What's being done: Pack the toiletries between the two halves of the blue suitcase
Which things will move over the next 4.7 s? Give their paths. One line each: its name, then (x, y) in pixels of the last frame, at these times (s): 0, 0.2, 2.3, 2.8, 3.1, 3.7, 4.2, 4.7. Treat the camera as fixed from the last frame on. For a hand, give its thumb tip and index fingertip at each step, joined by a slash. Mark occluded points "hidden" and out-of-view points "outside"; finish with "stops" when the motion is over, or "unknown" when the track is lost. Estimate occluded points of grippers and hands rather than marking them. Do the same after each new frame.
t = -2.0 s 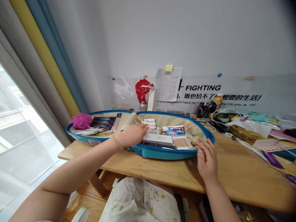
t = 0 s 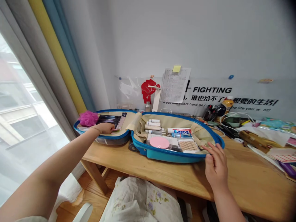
slim green packet: hidden (113, 122) (159, 137) (159, 137) stops
slim green packet: hidden hidden hidden hidden hidden (113, 130) (114, 131) (120, 118)
left hand: (114, 131)/(112, 132) (117, 123)/(115, 125) (157, 136)/(160, 136) (156, 137)/(160, 136) (157, 138)/(161, 134) (106, 134)/(111, 132) (110, 132)/(114, 130) (121, 116)/(121, 117)

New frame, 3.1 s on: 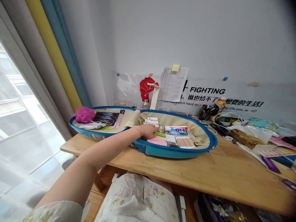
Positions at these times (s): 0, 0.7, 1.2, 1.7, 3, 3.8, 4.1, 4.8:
slim green packet: hidden (112, 128) (112, 128) (120, 115) (155, 134) stops
slim green packet: hidden hidden hidden hidden hidden (115, 119) (144, 112) (160, 134)
left hand: (156, 136)/(159, 132) (104, 130)/(109, 129) (108, 129)/(112, 127) (120, 113)/(119, 114) (141, 118)/(142, 114) (115, 123)/(113, 122) (141, 115)/(140, 115) (156, 134)/(158, 133)

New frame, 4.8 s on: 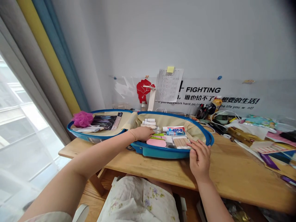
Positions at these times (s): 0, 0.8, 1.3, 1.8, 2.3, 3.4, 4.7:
magenta bath pouf: (83, 120) (83, 120) (85, 118) (127, 100) (188, 129) stops
white flat packets: (88, 129) (88, 129) (88, 129) (88, 129) (88, 129) (95, 129) (170, 132)
left hand: (153, 135)/(156, 134) (147, 126)/(152, 123) (91, 121)/(85, 113) (125, 102)/(123, 97) (180, 134)/(186, 129) (104, 130)/(98, 127) (173, 145)/(175, 133)

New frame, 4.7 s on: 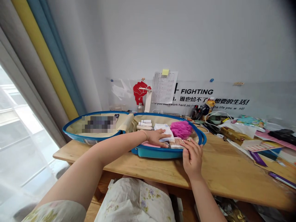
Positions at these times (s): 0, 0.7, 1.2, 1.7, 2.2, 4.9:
black toothbrush multipack: (100, 124) (100, 124) (97, 123) (109, 120) (134, 113) (157, 135)
blue suitcase: (128, 131) (128, 131) (128, 131) (128, 131) (128, 131) (139, 133)
left hand: (167, 146)/(170, 134) (133, 113)/(132, 109) (116, 125)/(110, 121) unknown
right hand: (185, 149)/(179, 144) (185, 148)/(179, 144) (185, 148)/(179, 144) (185, 149)/(179, 144) (185, 148)/(179, 144) (198, 157)/(204, 158)

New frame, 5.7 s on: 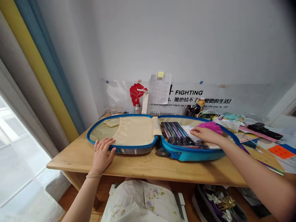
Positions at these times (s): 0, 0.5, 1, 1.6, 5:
black toothbrush multipack: (176, 134) (177, 134) (152, 131) (126, 127) (123, 128)
left hand: (114, 146)/(115, 142) (114, 147)/(115, 142) (114, 147)/(113, 137) (113, 148)/(112, 137) (113, 147)/(108, 135)
right hand: (189, 132)/(191, 134) (176, 130)/(183, 132) unknown

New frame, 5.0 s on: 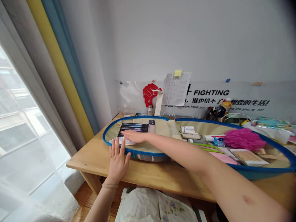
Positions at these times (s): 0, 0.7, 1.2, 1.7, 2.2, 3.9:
magenta bath pouf: (244, 140) (244, 140) (241, 138) (238, 127) (125, 121) (120, 131)

